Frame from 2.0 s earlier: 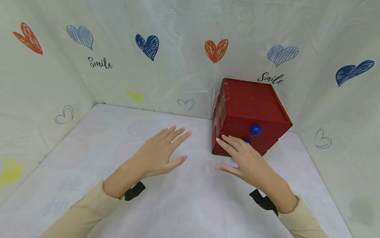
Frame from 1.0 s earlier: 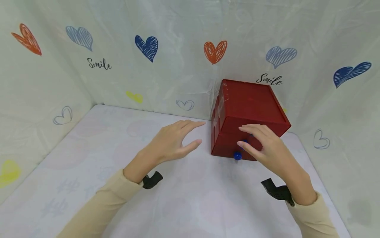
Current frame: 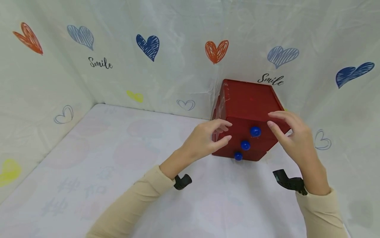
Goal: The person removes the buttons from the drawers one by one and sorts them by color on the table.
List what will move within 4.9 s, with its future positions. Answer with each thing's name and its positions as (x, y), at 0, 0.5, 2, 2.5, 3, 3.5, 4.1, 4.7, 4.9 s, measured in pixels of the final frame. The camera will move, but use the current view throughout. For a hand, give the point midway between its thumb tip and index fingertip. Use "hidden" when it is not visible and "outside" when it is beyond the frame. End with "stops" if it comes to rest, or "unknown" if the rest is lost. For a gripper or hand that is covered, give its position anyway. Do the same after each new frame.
red drawer with blue knob: (254, 129) (254, 129) (254, 129) (257, 129) (257, 129) (258, 130) (259, 135) (261, 138) (261, 140)
left hand: (229, 133) (239, 135) (257, 133) (259, 132) (259, 134) (261, 138) (262, 147) (265, 154) (265, 157)
right hand: (270, 120) (281, 115) (288, 114) stops

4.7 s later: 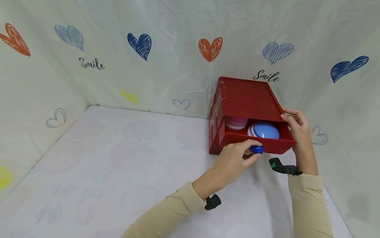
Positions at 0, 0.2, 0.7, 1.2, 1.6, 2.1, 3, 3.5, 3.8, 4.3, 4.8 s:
red drawer with blue knob: (256, 138) (256, 140) (256, 142) (257, 144) (257, 145) (258, 145) (259, 149) stops
left hand: (261, 153) (262, 155) (263, 162) (264, 166) (266, 167) (266, 167) (268, 177) (269, 182) (268, 183) (268, 185) (260, 157)

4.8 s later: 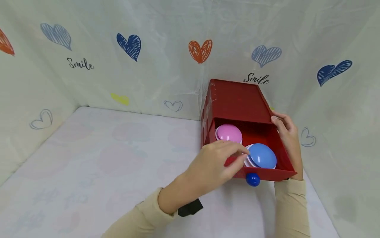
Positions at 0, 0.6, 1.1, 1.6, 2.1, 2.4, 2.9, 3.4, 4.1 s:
pink button with white base: (229, 136) (231, 139) (230, 139) (229, 139) (230, 139) (230, 139) (231, 141) (235, 141) (220, 128)
left hand: (247, 158) (236, 143) (236, 141) (233, 142) (234, 142) (236, 143) (237, 146) (242, 147) (226, 133)

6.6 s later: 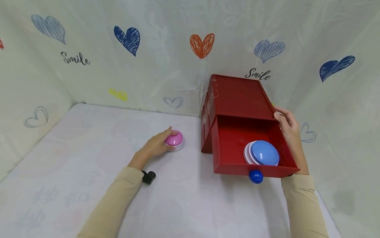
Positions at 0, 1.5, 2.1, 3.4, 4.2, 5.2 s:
left hand: (174, 141) (173, 131) (198, 125) (263, 142) (263, 143) (263, 153)

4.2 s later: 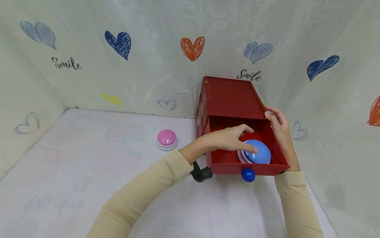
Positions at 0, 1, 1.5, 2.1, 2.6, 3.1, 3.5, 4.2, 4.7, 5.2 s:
blue button with white base: (255, 152) (258, 153) (258, 153) (260, 152) (257, 152) (249, 137) (226, 129) (175, 136) (170, 174) (216, 222)
left hand: (254, 142) (254, 152) (254, 150) (258, 150) (255, 150) (242, 134) (214, 128) (161, 137) (149, 159) (204, 207)

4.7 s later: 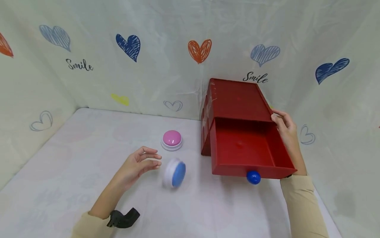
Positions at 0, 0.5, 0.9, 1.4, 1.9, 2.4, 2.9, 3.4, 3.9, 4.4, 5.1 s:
blue button with white base: (175, 173) (219, 223) (213, 232) (169, 172) (141, 145) (144, 140) (143, 140) stops
left hand: (155, 158) (208, 207) outside (173, 175) (141, 144) (144, 139) (142, 138) (143, 139) (160, 142) (217, 179) (249, 184)

